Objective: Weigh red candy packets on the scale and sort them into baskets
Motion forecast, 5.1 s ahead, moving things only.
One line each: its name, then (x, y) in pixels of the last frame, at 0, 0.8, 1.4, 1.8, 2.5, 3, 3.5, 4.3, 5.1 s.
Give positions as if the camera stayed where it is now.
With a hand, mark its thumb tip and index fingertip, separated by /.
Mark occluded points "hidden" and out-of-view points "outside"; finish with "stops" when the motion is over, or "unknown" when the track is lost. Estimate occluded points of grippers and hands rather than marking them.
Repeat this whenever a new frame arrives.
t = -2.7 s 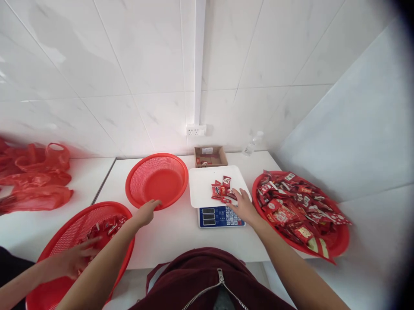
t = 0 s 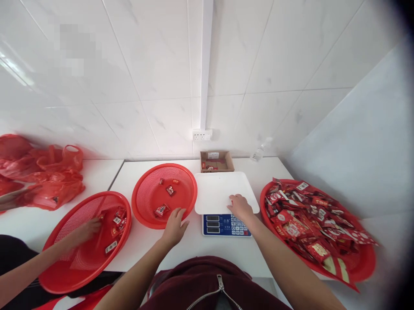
bunch of small red candy packets: (166, 200) (166, 191) (162, 203) (161, 210) (161, 209) (156, 201) stops
bunch of red and gold candy packets: hidden hidden hidden hidden hidden (338, 246) (330, 217) (237, 196) (237, 196)
red packet with pale yellow stripes: (336, 269) (336, 269) (336, 269) (336, 269) hidden hidden hidden (329, 256) (220, 203)
left hand: (186, 221)/(187, 210) (181, 195)/(180, 187) (171, 200)/(173, 195) (167, 187)/(166, 182) (172, 192)/(172, 189) (195, 203)/(196, 200) (199, 208)/(200, 205) (182, 209)/(186, 202) (186, 211)/(187, 204)
right hand: (230, 205)/(228, 199) (222, 226)/(216, 217) (232, 246)/(226, 237) (233, 247)/(227, 236) (305, 236)/(320, 231) (331, 241)/(348, 237) (300, 205)/(319, 203) (321, 252)/(333, 249) (282, 209)/(290, 200)

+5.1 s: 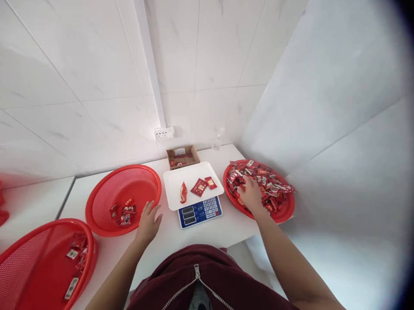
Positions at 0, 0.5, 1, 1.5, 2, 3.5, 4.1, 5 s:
handful of red candy packets: hidden hidden hidden hidden (250, 172) (164, 227) (173, 232) (185, 233)
left hand: (160, 214)/(161, 206) (166, 213)/(167, 207) (165, 215)/(167, 209) (166, 216)/(168, 210) (184, 212)/(182, 201) (163, 217)/(169, 221) (181, 230)/(181, 233) (182, 227)/(185, 225)

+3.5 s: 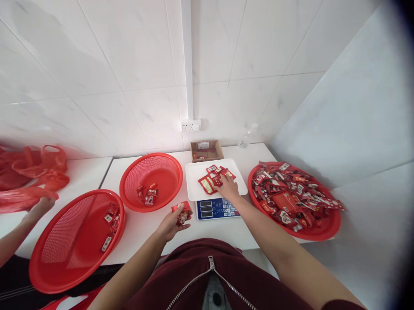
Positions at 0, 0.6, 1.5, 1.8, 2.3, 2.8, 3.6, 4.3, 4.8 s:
red plastic basket: (151, 182) (151, 182) (151, 182) (151, 182) (151, 181) (142, 170) (142, 177) (117, 178) (99, 179)
red plastic basket: (78, 240) (78, 240) (78, 240) (78, 240) (78, 240) (78, 240) (111, 253) (139, 211) (153, 190)
handful of red candy packets: (182, 213) (191, 219) (203, 223) (206, 219) (222, 222) (221, 223) stops
left hand: (183, 204)/(188, 209) (199, 220)/(198, 222) (201, 216)/(203, 216) (212, 221)/(210, 212) (175, 203)/(175, 191) (139, 196)/(143, 190) (125, 208)/(129, 199) unknown
right hand: (215, 186)/(221, 174) (215, 219)/(212, 214) (210, 227)/(210, 230) (209, 218)/(209, 215) (223, 211)/(218, 211) (221, 213)/(216, 216) stops

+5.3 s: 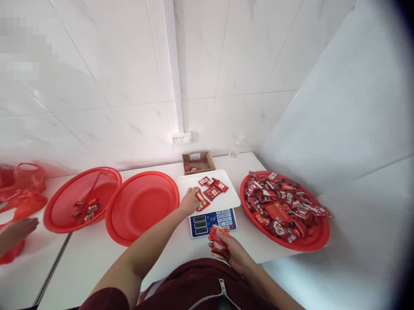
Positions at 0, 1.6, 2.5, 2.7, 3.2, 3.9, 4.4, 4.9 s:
bunch of red and gold candy packets: (213, 187) (194, 180) (162, 209) stops
red packet with pale yellow stripes: (201, 200) (165, 201) hidden hidden hidden hidden hidden hidden
handful of red candy packets: (219, 241) (222, 232) (222, 206) (221, 199) (215, 194) stops
left hand: (199, 202)/(199, 189) (196, 183)/(197, 178) (167, 215)/(165, 205) (169, 220)/(165, 208) (169, 224)/(170, 210) (174, 219)/(171, 207) stops
right hand: (215, 228)/(213, 234) (217, 220)/(215, 223) (217, 205)/(220, 199) (219, 198)/(221, 191) (267, 211)/(273, 200) (278, 230)/(286, 213) (294, 221)/(301, 213) (299, 218)/(301, 212)

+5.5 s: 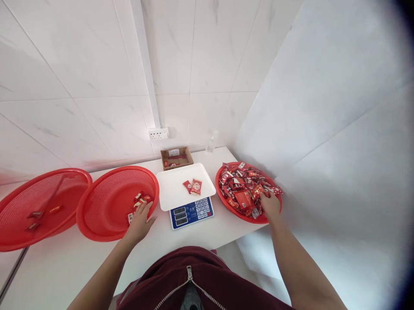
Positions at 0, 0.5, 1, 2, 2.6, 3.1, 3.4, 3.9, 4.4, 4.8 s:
handful of red and orange candy packets: hidden hidden (236, 187) (179, 223) (159, 233) (161, 233) (159, 234) (160, 233) (168, 232) (167, 228)
left hand: (154, 214)/(151, 203) (162, 212)/(162, 201) (160, 216)/(160, 204) (181, 214)/(179, 208) (162, 222)/(160, 218) (164, 220)/(162, 218) (161, 221)/(160, 220) (163, 221)/(162, 219) (170, 212)/(174, 216) (168, 212)/(169, 218)

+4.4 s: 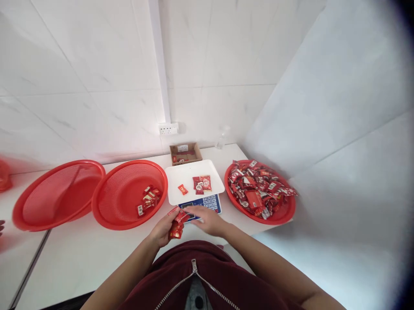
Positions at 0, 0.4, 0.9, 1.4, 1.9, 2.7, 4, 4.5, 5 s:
handful of red candy packets: (202, 183) (202, 183) (202, 183) (202, 182) (194, 179) stops
handful of red and orange candy packets: (177, 226) (176, 222) (174, 224) (165, 228) (163, 227) (169, 226) (164, 228) (180, 231) (179, 234)
left hand: (180, 207)/(183, 211) (177, 207)/(179, 212) (174, 208)/(176, 214) (165, 212)/(167, 216) (162, 211)/(165, 216) (171, 212)/(172, 213) (165, 213)/(166, 213) (186, 237)/(187, 234) (185, 237)/(189, 219)
right hand: (193, 220)/(184, 211) (256, 208)/(264, 198) (233, 192)/(232, 189) (194, 196)/(196, 183) (191, 183)/(193, 173) (246, 205)/(245, 202) (209, 186)/(208, 180) (192, 230)/(188, 218) (192, 225)/(192, 220)

